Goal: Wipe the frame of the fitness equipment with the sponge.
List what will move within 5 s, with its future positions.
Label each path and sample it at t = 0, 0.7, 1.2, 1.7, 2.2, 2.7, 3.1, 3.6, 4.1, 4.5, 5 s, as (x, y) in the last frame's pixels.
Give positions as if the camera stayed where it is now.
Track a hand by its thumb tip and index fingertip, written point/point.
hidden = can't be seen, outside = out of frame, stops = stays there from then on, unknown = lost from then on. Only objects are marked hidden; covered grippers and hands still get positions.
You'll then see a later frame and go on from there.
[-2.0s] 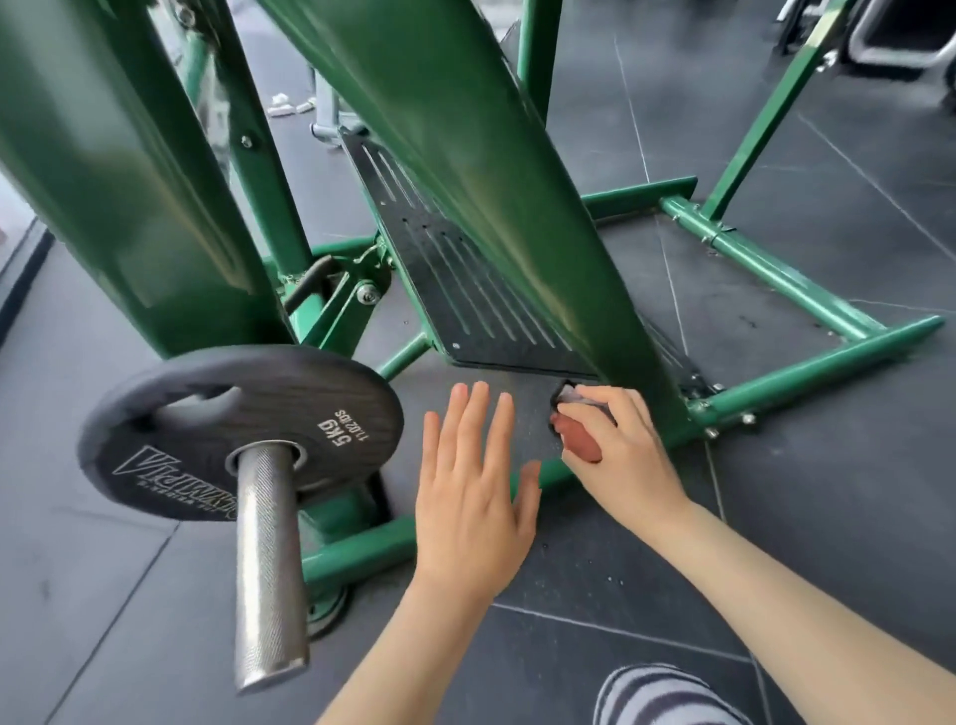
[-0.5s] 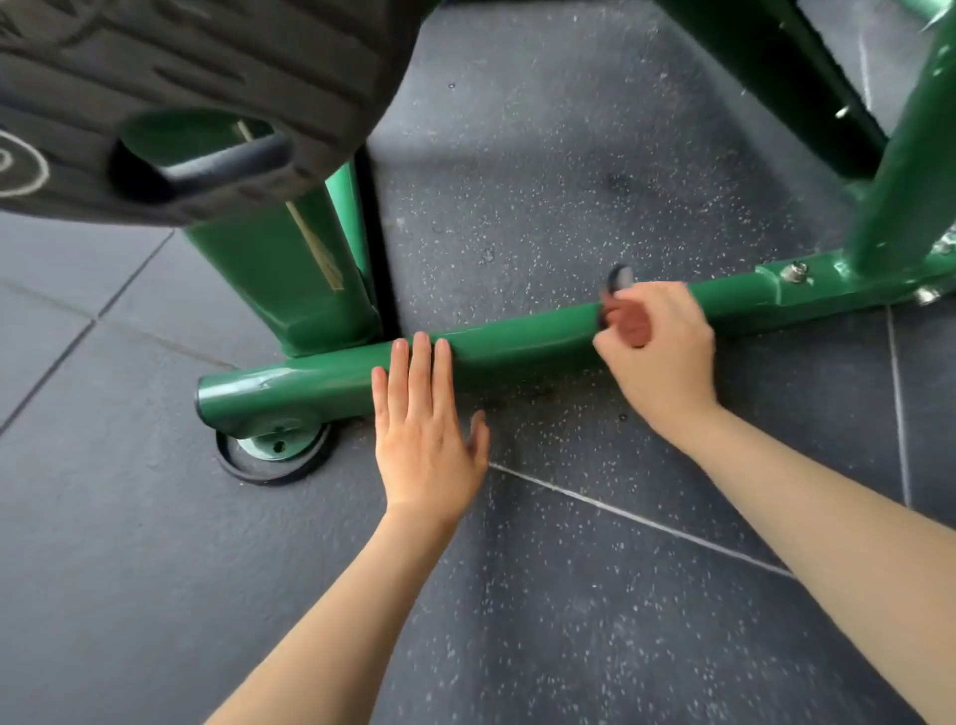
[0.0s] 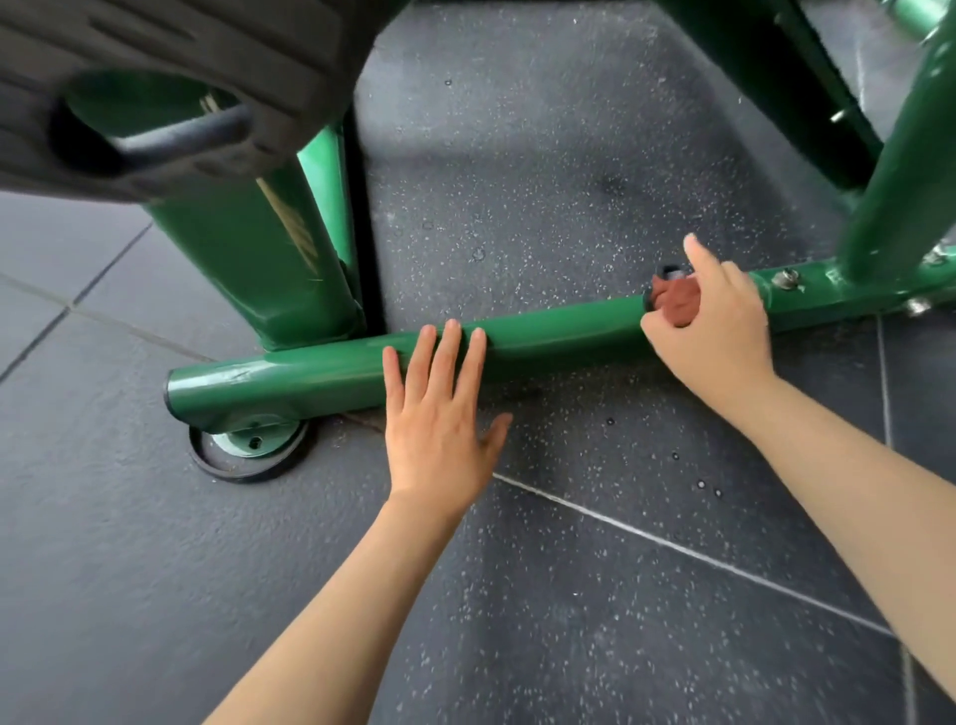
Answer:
reddish-brown sponge with dark backing: (677, 297) (526, 360) (607, 292) (555, 378) (569, 376) (711, 461) outside hidden hidden hidden hidden
left hand: (498, 413)/(464, 331) (505, 406)/(464, 332) (504, 407)/(465, 330) (502, 410)/(465, 331) (508, 405)/(466, 332) (677, 490)/(654, 374) unknown
right hand: (656, 319)/(682, 255) (518, 371)/(498, 334) (588, 299)/(594, 293) (553, 370)/(539, 335) (566, 375)/(558, 322) (709, 460)/(716, 400) unknown

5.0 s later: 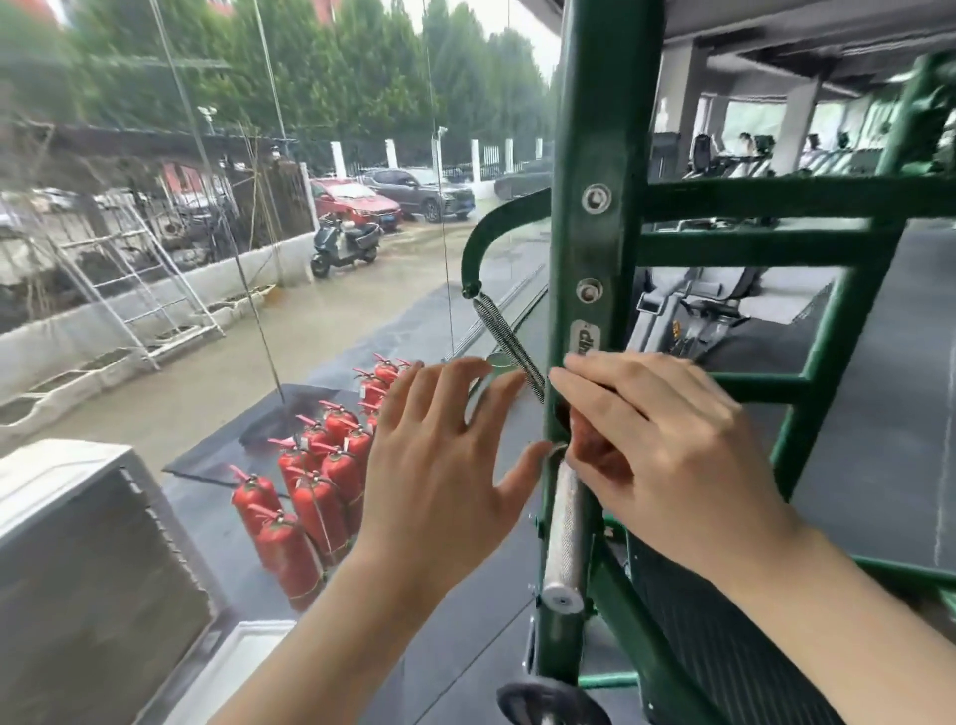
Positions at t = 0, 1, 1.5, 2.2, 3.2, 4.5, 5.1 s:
reddish-brown sponge with dark backing: (595, 441) (452, 342) (502, 269) (549, 200) (567, 225) (575, 216) (535, 118)
left hand: (536, 435)/(500, 378) (410, 342)/(411, 313) (479, 269)/(483, 247) (567, 214)/(583, 191) (591, 237)/(599, 201) (581, 231)/(601, 201) (564, 108)/(568, 46)
right hand: (578, 427)/(570, 365) (453, 341)/(449, 307) (499, 270)/(504, 241) (555, 185)/(566, 168) (575, 212)/(585, 207) (577, 209)/(590, 199) (541, 100)/(542, 74)

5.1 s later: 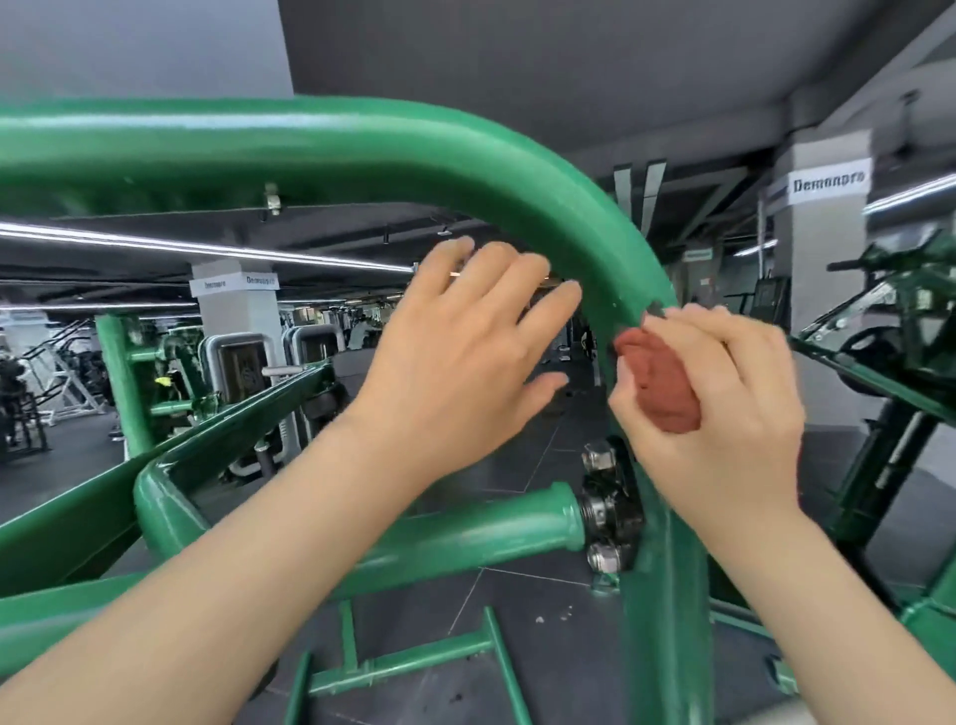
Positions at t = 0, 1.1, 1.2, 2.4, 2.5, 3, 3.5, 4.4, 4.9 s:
reddish-brown sponge with dark backing: (659, 380) (594, 324) (545, 262) (387, 208) (305, 209) (173, 205) outside outside outside
left hand: (549, 366)/(545, 278) (509, 273)/(517, 114) (508, 273)/(512, 117) (246, 252)/(196, 78) (249, 251)/(195, 82) (164, 257)/(90, 87) outside outside outside
right hand: (641, 354)/(660, 319) (579, 298)/(594, 228) (537, 247)/(557, 160) (377, 202)/(375, 87) (297, 210)/(272, 78) (163, 189)/(154, 79) outside outside outside

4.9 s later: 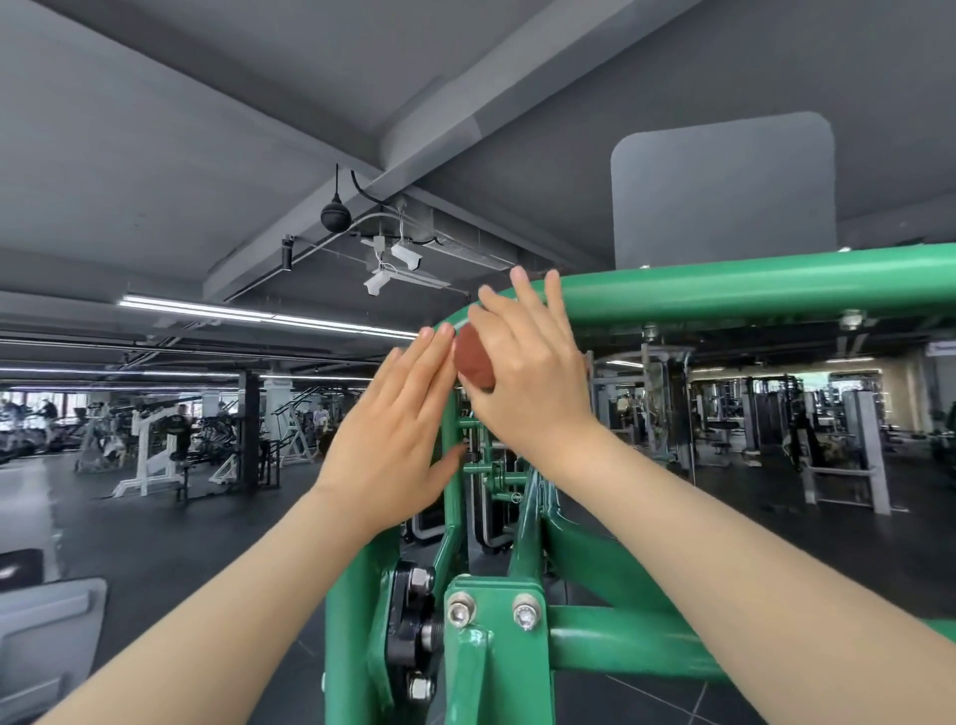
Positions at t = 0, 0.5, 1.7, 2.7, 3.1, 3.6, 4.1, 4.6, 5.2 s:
reddish-brown sponge with dark backing: (475, 357) (475, 356) (528, 349) (742, 320) (817, 258) (665, 232) (704, 210) (693, 216) (730, 211)
left hand: (457, 445)/(445, 343) (450, 446)/(430, 357) (447, 453)/(433, 361) (565, 397)/(538, 308) (730, 306)/(717, 209) (723, 314)/(704, 242) (726, 309)/(690, 250) stops
right hand: (471, 354)/(482, 312) (475, 359)/(473, 314) (517, 342)/(515, 299) (724, 335)/(727, 269) (805, 271)/(778, 218) (658, 227)/(640, 206) (687, 231)/(678, 190) (673, 212)/(651, 197) (698, 218)/(693, 200)

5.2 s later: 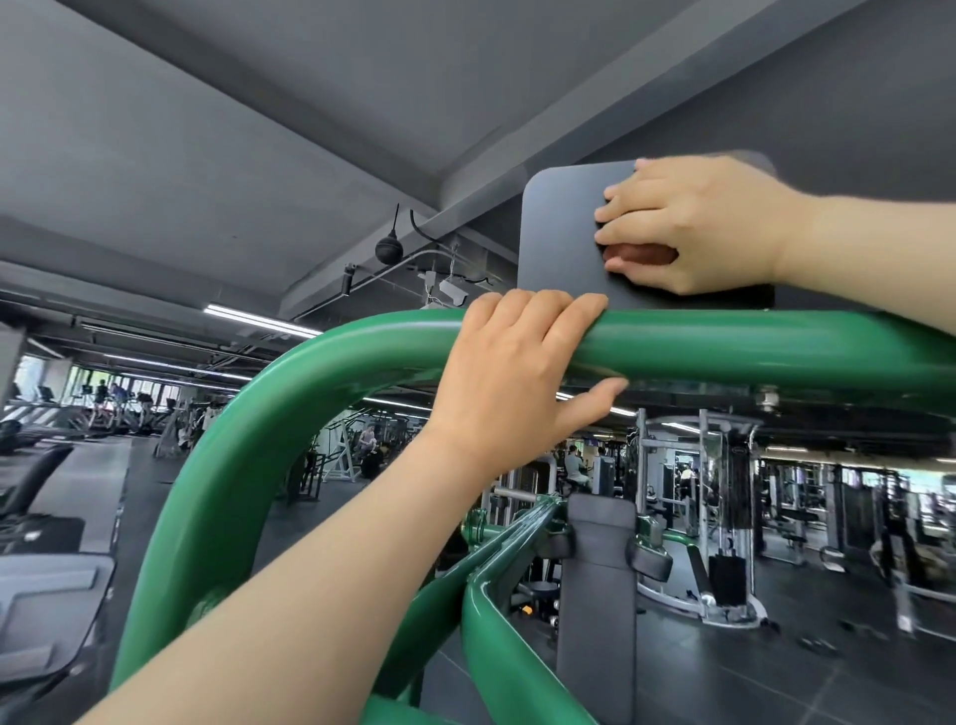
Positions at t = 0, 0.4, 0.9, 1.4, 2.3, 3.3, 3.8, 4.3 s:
reddish-brown sponge with dark backing: (639, 254) (630, 266) (445, 549) outside outside outside outside outside
left hand: (609, 368)/(575, 298) (582, 451)/(564, 337) (313, 698)/(343, 553) outside/(334, 654) outside/(327, 664) outside/(324, 665) outside/(332, 668) outside
right hand: (599, 260)/(601, 240) (590, 252)/(583, 239) (418, 526)/(420, 491) outside/(420, 687) outside/(384, 718) outside outside outside

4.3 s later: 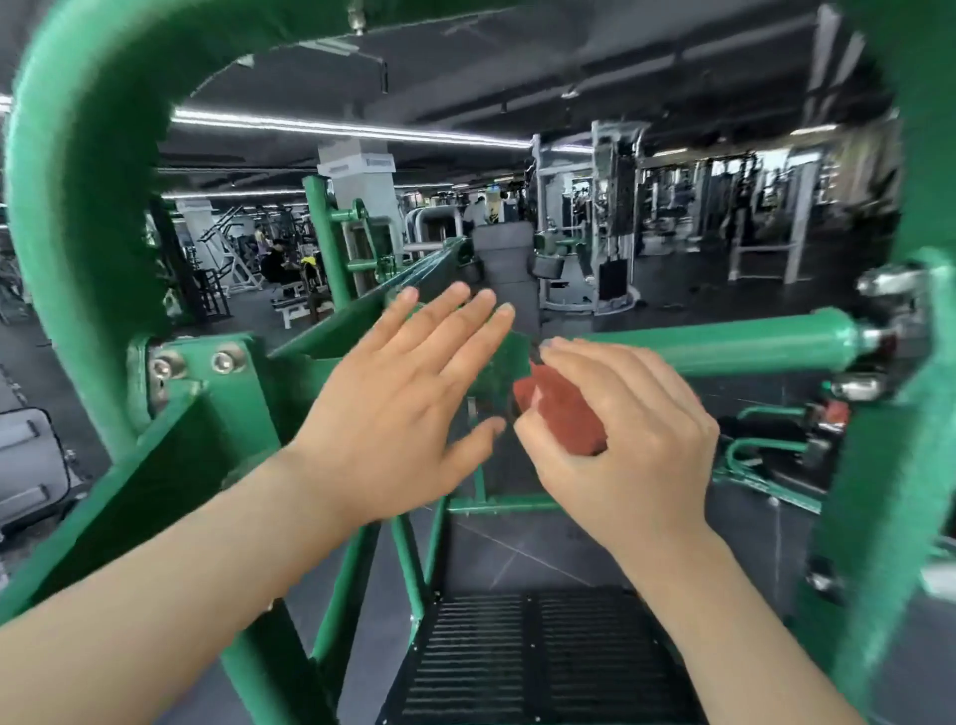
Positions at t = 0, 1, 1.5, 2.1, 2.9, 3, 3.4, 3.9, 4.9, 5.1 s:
reddish-brown sponge with dark backing: (563, 410) (621, 381) (655, 355) (665, 386) (641, 384) (663, 385) (695, 380) (808, 482) outside outside
left hand: (497, 417)/(493, 307) (559, 402)/(556, 348) (609, 409)/(562, 348) (580, 413)/(558, 320) (562, 372)/(554, 299) (568, 379)/(555, 303) (588, 385)/(563, 303) (671, 455)/(637, 381) (908, 715)/(847, 594) outside/(899, 571)
right hand: (548, 380)/(549, 352) (612, 355)/(617, 355) (642, 344)/(647, 330) (649, 344)/(640, 332) (637, 337)/(626, 332) (660, 341)/(647, 333) (694, 334)/(681, 331) (816, 428)/(787, 439) outside outside

